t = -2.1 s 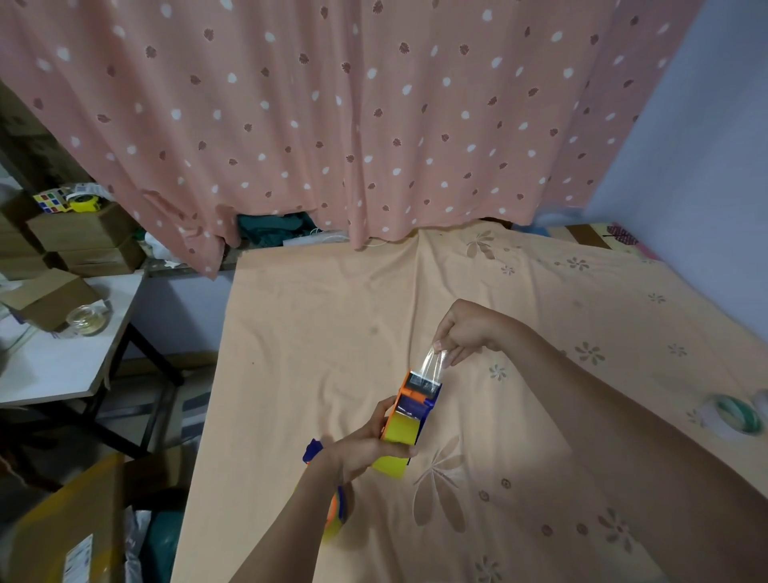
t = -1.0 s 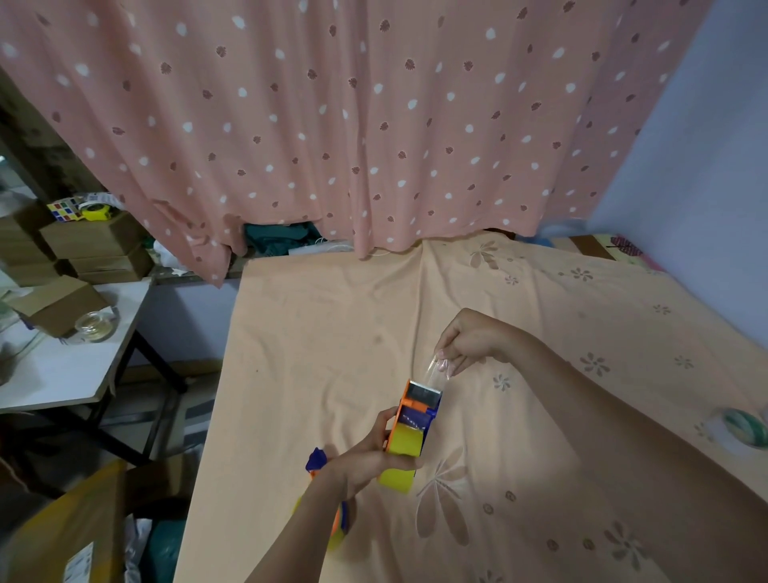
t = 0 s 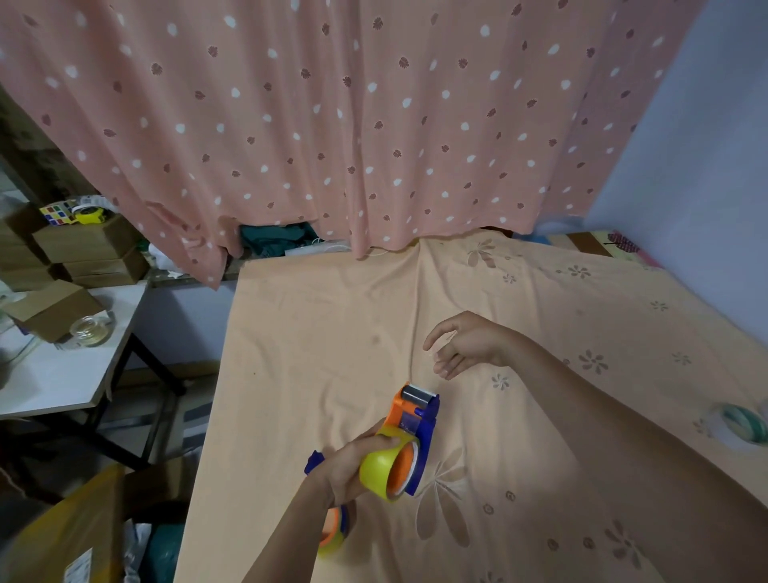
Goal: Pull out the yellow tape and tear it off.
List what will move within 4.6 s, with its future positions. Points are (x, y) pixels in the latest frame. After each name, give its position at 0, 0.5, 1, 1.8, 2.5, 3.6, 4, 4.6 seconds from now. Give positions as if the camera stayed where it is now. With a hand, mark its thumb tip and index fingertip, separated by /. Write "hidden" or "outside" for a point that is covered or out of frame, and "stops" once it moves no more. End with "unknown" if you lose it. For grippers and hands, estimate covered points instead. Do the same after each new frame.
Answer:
orange and blue dispenser with yellow tape: (401, 447) (383, 440) (375, 422) (389, 426) (420, 448) (427, 477) (426, 480) (426, 487)
left hand: (404, 446)/(412, 431) (373, 422)/(400, 435) (366, 401)/(412, 407) (378, 404)/(412, 417) (420, 418)/(436, 441) (423, 450)/(408, 470) (424, 464)/(411, 478) (408, 495)/(389, 470)
right hand: (439, 361)/(428, 355) (430, 353)/(419, 359) (420, 358)/(414, 350) (414, 393)/(399, 390) (488, 427)/(471, 402) (429, 462)/(409, 473) (430, 468)/(418, 486) (432, 473)/(422, 481)

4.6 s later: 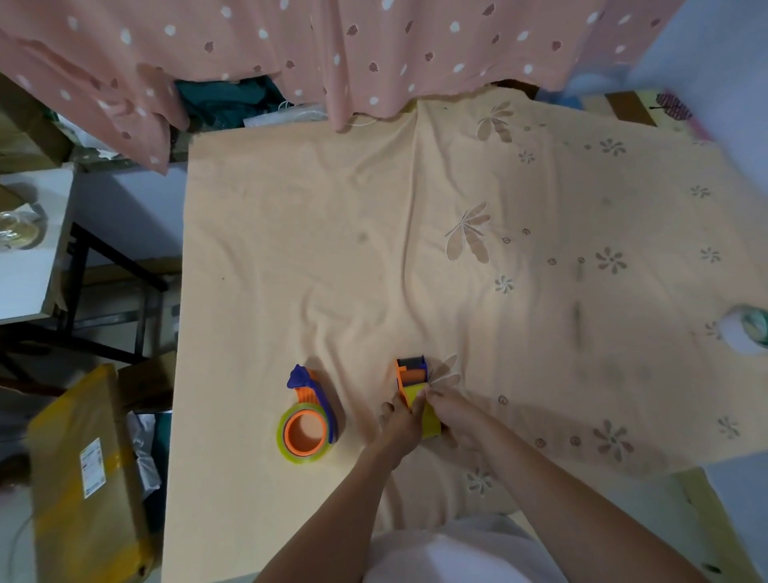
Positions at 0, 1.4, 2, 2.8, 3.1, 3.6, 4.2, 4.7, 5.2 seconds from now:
orange and blue dispenser with yellow tape: (307, 420) (302, 420) (307, 385) (342, 341) (346, 349) (360, 356) (371, 364) (391, 367) (392, 376)
left hand: (399, 405)/(379, 380) (297, 438)/(297, 448) (290, 370)/(315, 377) (374, 362)/(348, 318) (380, 369)/(348, 326) (387, 378)/(352, 326) (394, 394)/(368, 337) (402, 363)/(379, 343) (406, 397)/(382, 343)
right hand: (425, 386)/(414, 391) (313, 424)/(331, 412) (326, 392)/(323, 385) (342, 351)/(345, 322) (347, 351)/(346, 345) (361, 360)/(362, 355) (390, 320)/(389, 321) (400, 327)/(402, 324) (418, 292)/(413, 297)

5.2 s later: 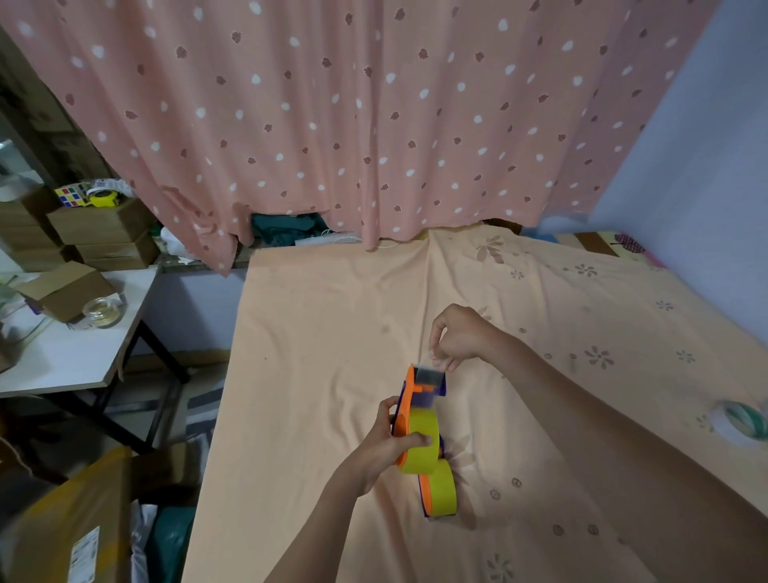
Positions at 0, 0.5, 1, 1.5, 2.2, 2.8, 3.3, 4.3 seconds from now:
orange and blue dispenser with yellow tape: (419, 421) (422, 418) (426, 432) (420, 433) (413, 442) (407, 447) (402, 440) (393, 418)
left hand: (431, 438)/(409, 399) (435, 420)/(422, 395) (427, 427)/(437, 428) (417, 426)/(429, 429) (415, 442)/(425, 424) (400, 441)/(418, 445) (387, 428)/(417, 436) (376, 403)/(420, 418)
right hand: (439, 351)/(436, 353) (422, 348)/(423, 343) (415, 355)/(418, 350) (427, 352)/(431, 350) (441, 365)/(443, 361) (444, 359)/(438, 359) (431, 349)/(421, 360) (418, 382)/(410, 377)

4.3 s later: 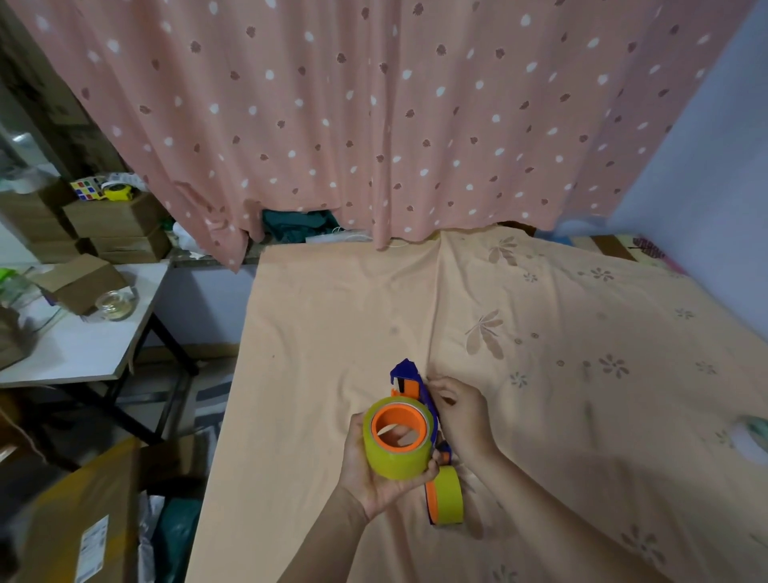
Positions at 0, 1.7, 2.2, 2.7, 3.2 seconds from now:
orange and blue dispenser with yellow tape: (401, 427) (341, 478) (342, 472) (343, 480) (342, 482)
left hand: (384, 410)/(428, 427) (345, 464)/(346, 466) (346, 456)/(342, 457) (345, 469)/(334, 463) (340, 471)/(335, 467)

